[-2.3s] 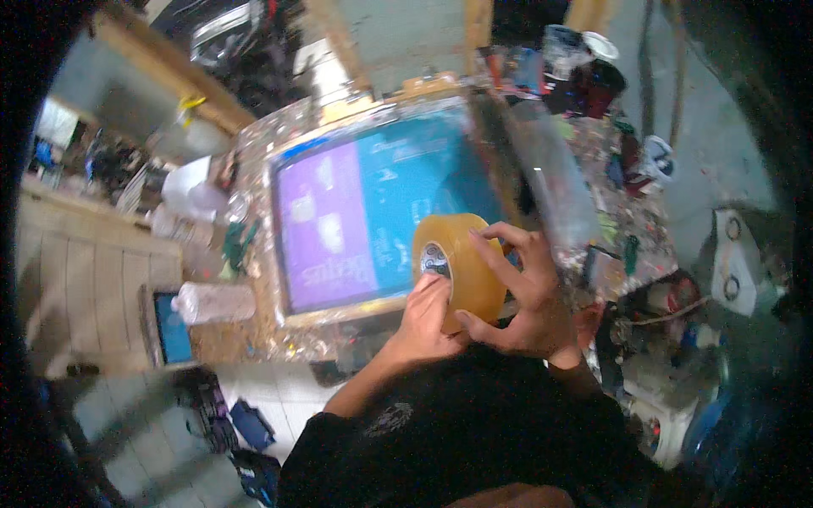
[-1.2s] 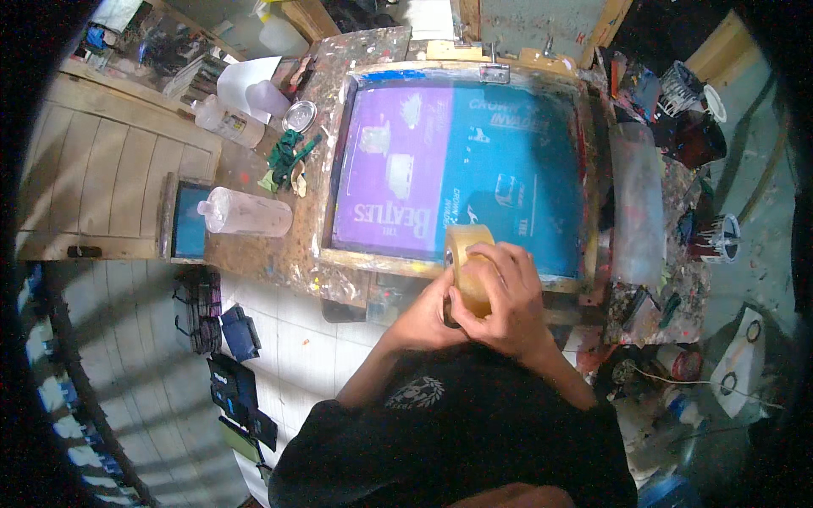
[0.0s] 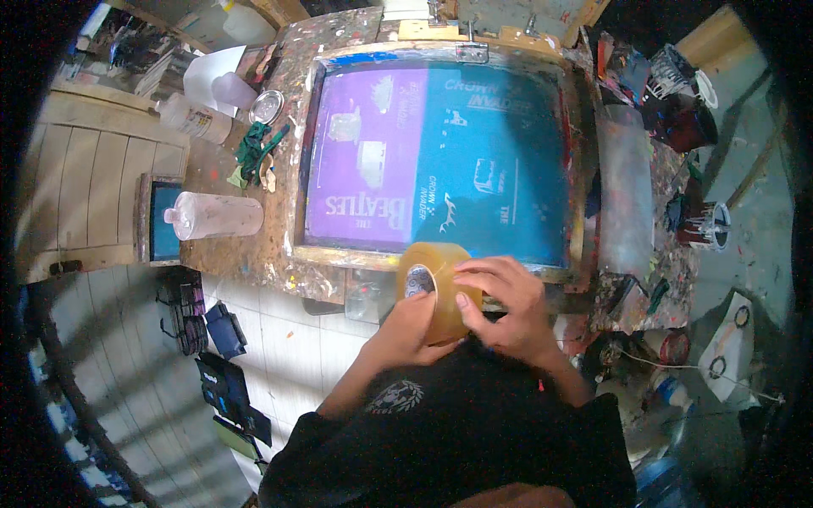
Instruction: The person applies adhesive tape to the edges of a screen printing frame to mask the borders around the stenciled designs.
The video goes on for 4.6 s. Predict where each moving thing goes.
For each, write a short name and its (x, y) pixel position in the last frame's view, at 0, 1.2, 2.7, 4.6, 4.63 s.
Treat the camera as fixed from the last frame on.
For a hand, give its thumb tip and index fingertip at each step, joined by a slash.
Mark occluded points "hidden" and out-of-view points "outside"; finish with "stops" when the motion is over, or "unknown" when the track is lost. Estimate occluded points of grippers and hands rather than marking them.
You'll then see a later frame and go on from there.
roll of clear yellowish packing tape: (437, 290) (418, 289) (246, 319) (364, 155) (364, 155)
left hand: (457, 340)/(450, 300) (426, 346)/(425, 299) (328, 465)/(309, 447) (483, 238)/(471, 224) (483, 239)/(471, 226)
right hand: (469, 291)/(471, 271) (462, 286)/(456, 272) (674, 400)/(684, 383) (499, 171)/(495, 168) (500, 171)/(496, 167)

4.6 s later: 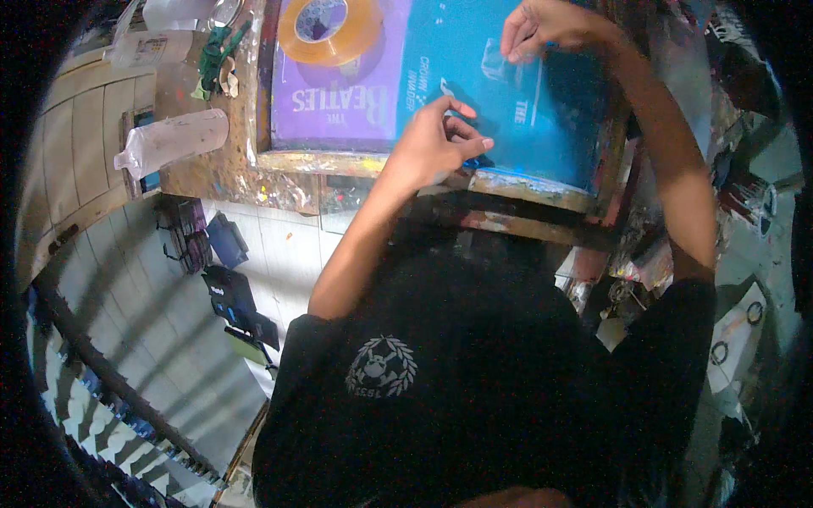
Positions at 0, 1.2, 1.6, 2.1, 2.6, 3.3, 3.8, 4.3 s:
roll of clear yellowish packing tape: (329, 27) (329, 27) (329, 27) (329, 27) (329, 27) (314, 156) (162, 232) (208, 257)
left hand: (488, 140)/(473, 122) (486, 153)/(460, 129) (476, 150)/(441, 124) (468, 147)/(450, 121) (483, 163)/(479, 150) (346, 162)/(337, 153) (265, 352)/(234, 369) (274, 417)/(260, 436)
right hand: (515, 58)/(510, 53) (513, 70)/(515, 57) (508, 67)/(518, 41) (500, 42)/(519, 28) (495, 43)/(476, 11) (448, 49)/(450, 58) (750, 287)/(735, 277) (630, 287)/(629, 288)

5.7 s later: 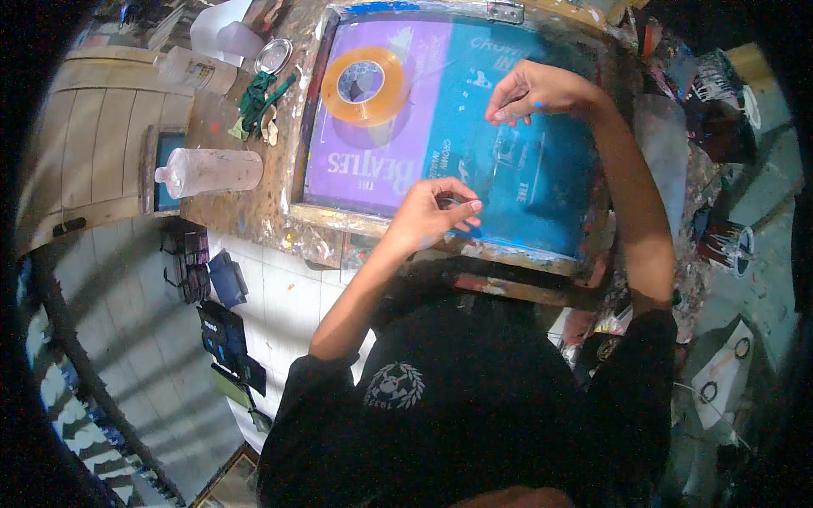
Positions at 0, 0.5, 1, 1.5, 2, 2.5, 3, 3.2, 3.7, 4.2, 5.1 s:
roll of clear yellowish packing tape: (365, 86) (365, 86) (365, 86) (365, 86) (365, 86) (365, 86) (365, 86) (367, 82) (352, 217) (250, 213) (381, 30)
left hand: (479, 207)/(476, 202) (476, 214)/(469, 216) (478, 211)/(465, 212) (459, 220)/(433, 196) (472, 223)/(465, 204) (491, 248)/(477, 237) (486, 229)/(479, 202) (405, 113)/(381, 85) (361, 190)/(354, 193) (329, 302)/(298, 267) (417, 72)/(439, 50)
right hand: (499, 123)/(493, 121) (498, 122)/(494, 118) (499, 129)/(494, 120) (487, 123)/(496, 98) (507, 143)/(489, 127) (501, 146)/(476, 118) (485, 118)/(471, 88) (444, 75)/(437, 56) (480, 89)/(480, 99) (704, 268)/(702, 263) (689, 310)/(696, 306)

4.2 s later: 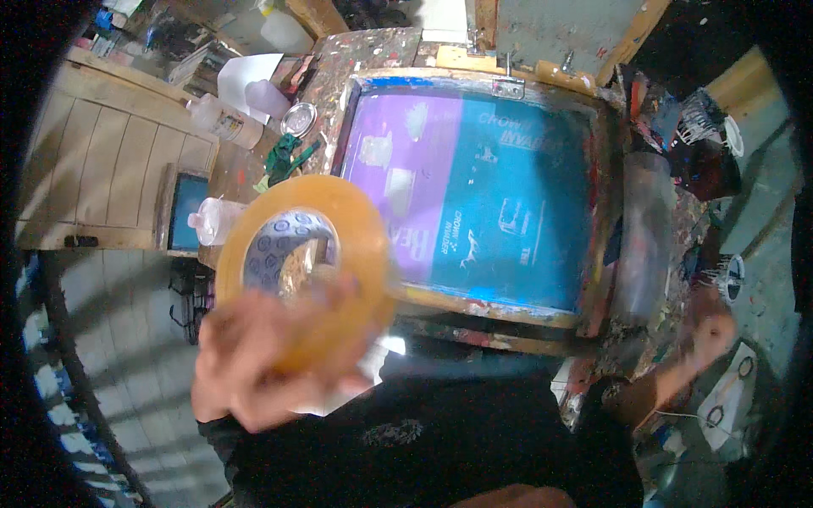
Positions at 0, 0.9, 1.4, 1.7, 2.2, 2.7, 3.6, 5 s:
roll of clear yellowish packing tape: (306, 267) (408, 112) (431, 124) stops
left hand: (376, 341)/(355, 312) (439, 154)/(457, 135) (477, 155)/(471, 122) (536, 291)/(564, 260) (541, 190)/(540, 193) (544, 188)/(544, 182) (544, 193)/(549, 175) (548, 184)/(555, 163)
right hand: (691, 303)/(690, 299) (675, 342)/(681, 336) (632, 310)/(637, 294) (626, 275)/(631, 263) (554, 301)/(556, 302) (538, 296)/(546, 297) (534, 299)/(563, 295) (543, 298)/(572, 286)

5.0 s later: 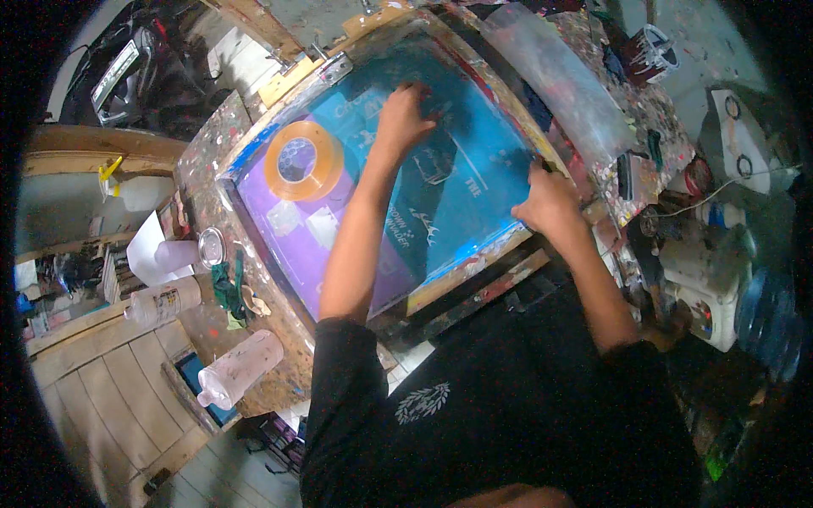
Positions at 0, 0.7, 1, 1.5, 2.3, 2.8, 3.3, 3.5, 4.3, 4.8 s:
roll of clear yellowish packing tape: (304, 161) (304, 161) (304, 161) (301, 161) (276, 346) (293, 417) (261, 172) (288, 153) (302, 161) (302, 161)
strip of clear tape: hidden hidden hidden hidden hidden hidden hidden hidden (523, 129) (495, 155)
left hand: (438, 114)/(427, 92) (471, 141)/(459, 110) (436, 109)/(419, 81) (336, 188)/(306, 175) (333, 352)/(302, 330) outside (314, 173)/(311, 150) (328, 143)/(321, 129) (463, 156)/(462, 147) (449, 114)/(450, 112)
right hand: (521, 207)/(535, 174) (499, 228)/(506, 221) (497, 218)/(507, 213) (355, 139)/(335, 123) (537, 87)/(542, 82) (711, 158)/(711, 161) (621, 145)/(617, 137) (609, 131)/(603, 118) (579, 122)/(575, 111) (538, 194)/(538, 191)

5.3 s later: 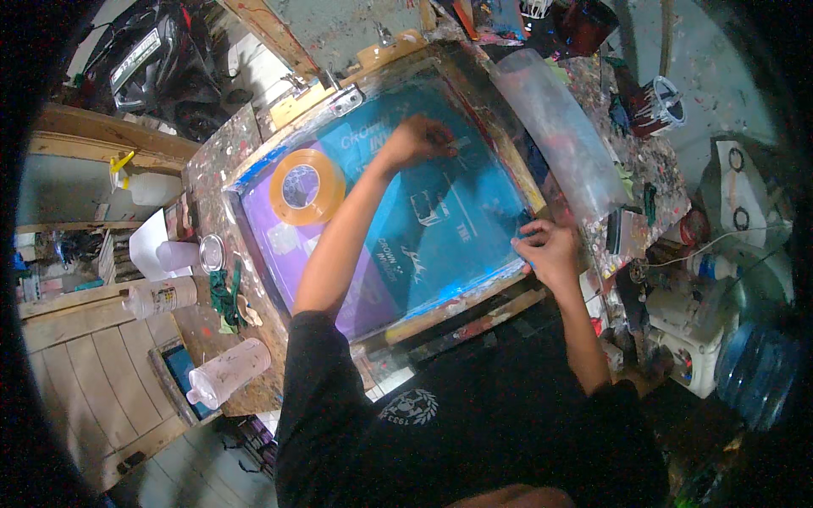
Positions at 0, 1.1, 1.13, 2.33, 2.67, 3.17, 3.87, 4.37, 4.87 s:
roll of clear yellowish packing tape: (306, 187) (306, 187) (306, 187) (302, 187) (344, 258) (333, 349) (313, 408) (301, 222) (307, 229)
left hand: (453, 155)/(450, 146) (457, 156)/(446, 126) (458, 155)/(446, 125) (333, 209)/(310, 188) (355, 283)/(333, 265) (424, 388)/(390, 349) (425, 485)/(418, 483) (341, 216)/(335, 199) (468, 297)/(451, 266)
right hand: (514, 239)/(522, 233) (522, 239)/(531, 224) (522, 235)/(531, 224) (349, 156)/(332, 139) (395, 216)/(390, 214) (607, 288)/(619, 296) (577, 255)/(572, 247) (605, 243)/(599, 234) (610, 244)/(601, 232)

